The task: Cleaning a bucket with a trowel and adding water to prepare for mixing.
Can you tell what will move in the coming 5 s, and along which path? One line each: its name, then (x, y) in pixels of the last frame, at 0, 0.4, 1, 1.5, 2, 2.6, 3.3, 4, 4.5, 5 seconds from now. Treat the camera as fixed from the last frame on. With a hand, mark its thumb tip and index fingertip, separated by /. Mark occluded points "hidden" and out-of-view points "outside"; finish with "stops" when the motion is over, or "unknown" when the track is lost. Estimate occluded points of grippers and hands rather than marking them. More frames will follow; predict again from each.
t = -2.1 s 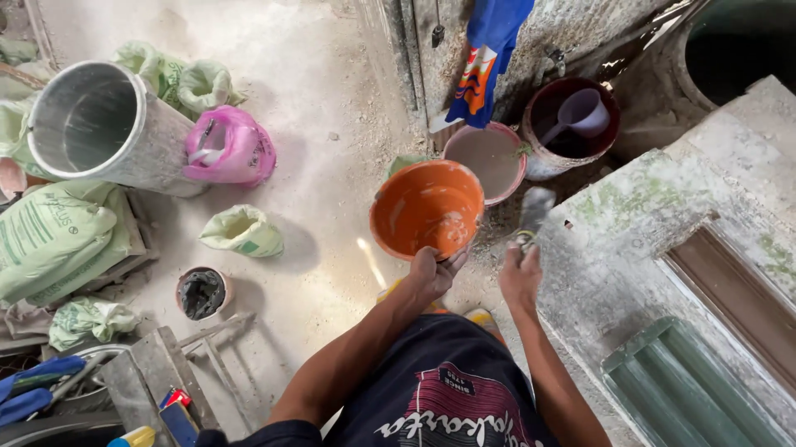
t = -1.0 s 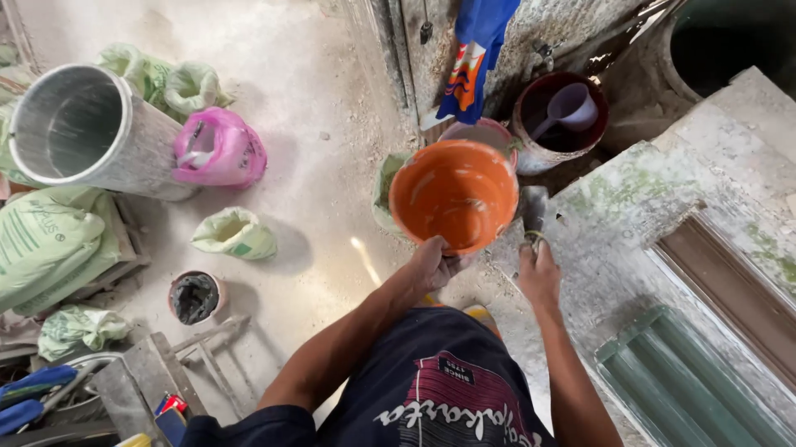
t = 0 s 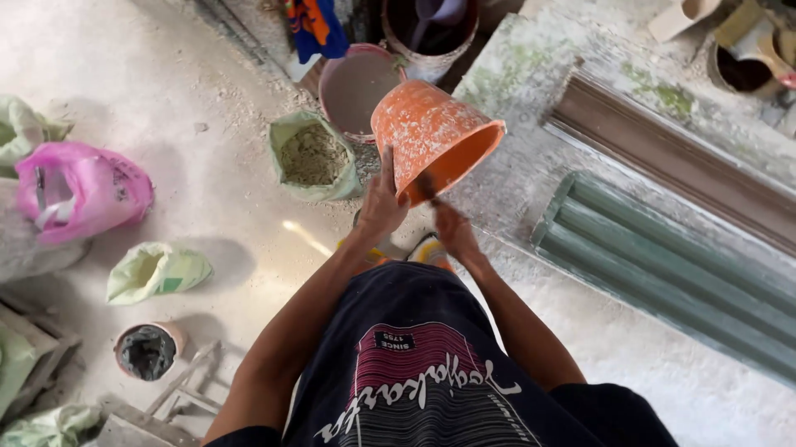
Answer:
orange plastic bucket: (433, 139) (441, 147) (451, 143) (440, 150) (412, 155) (382, 171) (434, 170) (447, 175) stops
small metal trowel: (432, 196) (447, 190) (462, 186) (451, 195) (454, 188) (474, 152) (424, 188) (436, 145) (443, 158) (433, 152)
left hand: (406, 190)/(386, 142) (417, 181)/(411, 129) (420, 196)/(413, 142) (415, 196)/(398, 143) (371, 182)/(352, 156) (343, 191)/(324, 160) (390, 187)/(399, 134) (383, 173)/(392, 130) (411, 182)/(433, 139) (416, 192)/(428, 169)
right hand: (441, 220)/(441, 210) (456, 206)/(461, 198) (441, 225)/(447, 219) (454, 227)/(460, 220) (467, 222)/(473, 208) (479, 174)/(485, 159) (419, 207)/(425, 181) (442, 179)/(443, 156) (429, 201)/(436, 195) (444, 204)/(449, 199)

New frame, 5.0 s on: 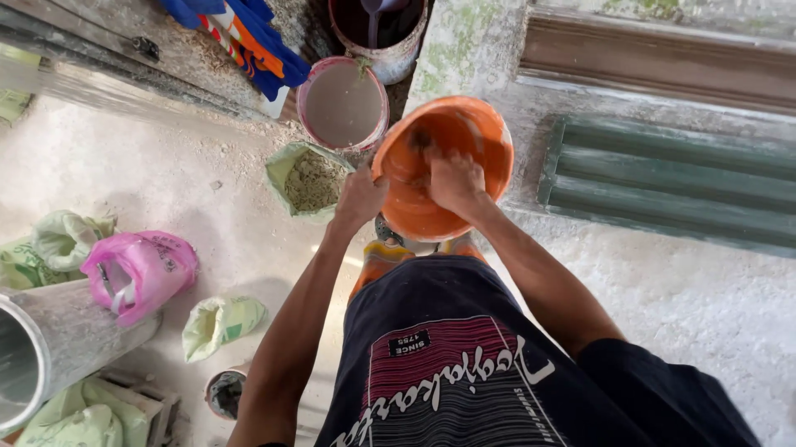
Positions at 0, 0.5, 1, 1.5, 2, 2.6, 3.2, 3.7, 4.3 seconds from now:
orange plastic bucket: (442, 166) (435, 158) (437, 155) (441, 159) (455, 156) (458, 173) stops
small metal trowel: (424, 147) (432, 141) (429, 166) (447, 148) (441, 163) (434, 182) (428, 180) (441, 172) (450, 140)
left hand: (412, 194)/(416, 168) (402, 174)/(394, 165) (397, 180)/(389, 141) (399, 177)/(390, 134) (415, 176)/(411, 162) (405, 179)/(410, 132) (394, 178)/(397, 132) (396, 172)/(407, 132) (401, 174)/(414, 127)
right hand: (452, 192)/(456, 185) (442, 160)/(428, 136) (419, 178)/(422, 177) (460, 167)/(462, 161) (442, 201)/(447, 194) (459, 195)/(452, 179) (446, 194)/(451, 192) (458, 195)/(460, 184) (469, 168)/(461, 146)

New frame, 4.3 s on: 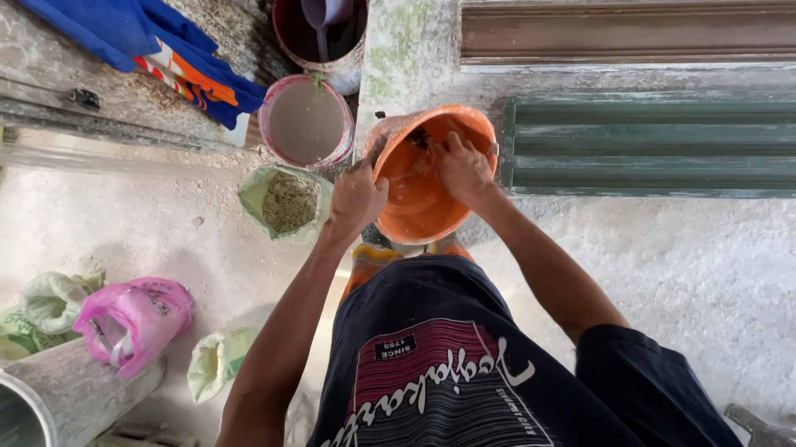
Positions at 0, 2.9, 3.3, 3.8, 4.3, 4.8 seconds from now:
orange plastic bucket: (429, 173) (403, 145) (400, 156) stops
small metal trowel: (423, 140) (426, 169) (417, 186) (395, 191) (381, 208) (404, 201)
left hand: (377, 184)/(381, 136) (387, 186)/(350, 165) (380, 185)/(339, 169) (381, 189)/(346, 173) (379, 193)/(346, 177) (376, 194)/(346, 183)
right hand: (448, 164)/(436, 144) (434, 201)/(427, 181) (421, 215)/(424, 194) (409, 207)/(396, 192) (403, 230)/(394, 223) (416, 226)/(414, 206)

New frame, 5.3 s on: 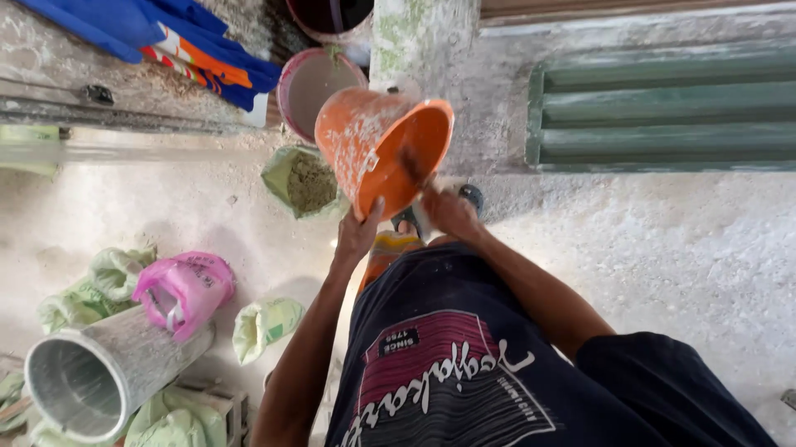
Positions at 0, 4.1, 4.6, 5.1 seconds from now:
orange plastic bucket: (383, 147) (395, 133) (403, 131) (395, 136)
small metal trowel: (417, 173) (403, 194) (444, 156) (418, 176)
left hand: (379, 193)/(363, 200) (389, 181)/(357, 169) (391, 188)/(379, 182) (387, 189)/(377, 184)
right hand: (429, 209)/(423, 189) (429, 209)/(426, 202) (441, 193)/(445, 192) (431, 194)/(433, 191)

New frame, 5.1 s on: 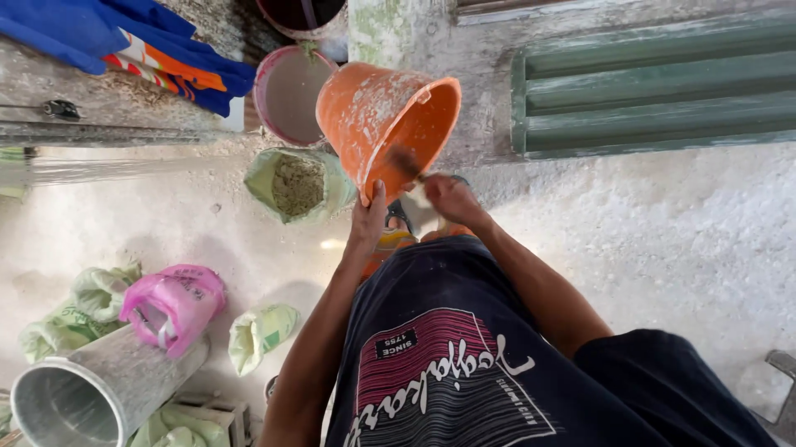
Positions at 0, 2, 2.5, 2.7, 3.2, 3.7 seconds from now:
orange plastic bucket: (387, 128) (393, 116) (397, 115) (394, 115) (387, 114) (391, 94)
small metal trowel: (410, 169) (400, 170) (425, 155) (446, 132) (406, 184) (432, 174)
left hand: (381, 183)/(369, 179) (380, 162)/(352, 154) (390, 162)/(355, 155) (387, 164)/(354, 158) (380, 166)/(358, 160) (372, 158)/(365, 155)
right hand: (425, 187)/(426, 184) (426, 185)/(430, 180) (446, 176)/(452, 166) (466, 166)/(457, 153) (428, 216)/(423, 208) (441, 202)/(451, 198)

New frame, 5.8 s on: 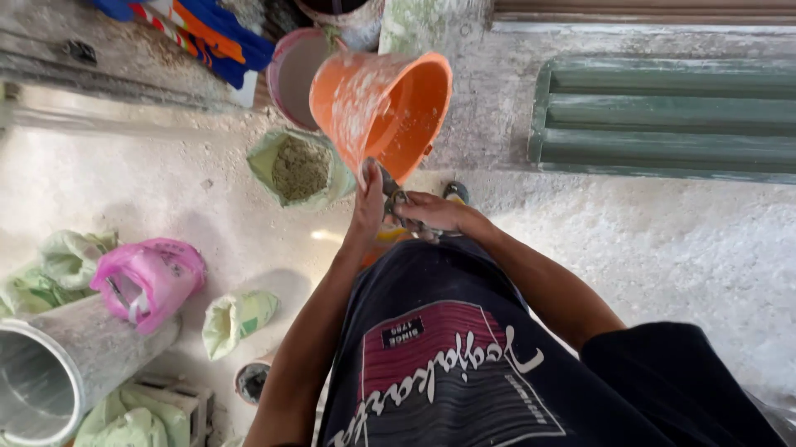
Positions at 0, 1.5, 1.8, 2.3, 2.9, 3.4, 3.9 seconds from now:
orange plastic bucket: (382, 114) (350, 154) (339, 140) (343, 139) (182, 212) (145, 218) (282, 122)
small metal trowel: (392, 192) (428, 113) (424, 132) (430, 128) (313, 163) (305, 152) (352, 83)
left hand: (380, 165)/(360, 166) (378, 196)/(386, 185) (383, 183)/(394, 169) (386, 176)/(403, 160) (231, 287)/(158, 281) (184, 287)/(127, 284) (270, 194)/(261, 174)
right hand: (397, 201)/(409, 211) (427, 152)/(440, 142) (438, 176)/(447, 167) (435, 168)/(444, 168) (321, 181)/(318, 175) (285, 194)/(290, 147) (351, 130)/(363, 121)

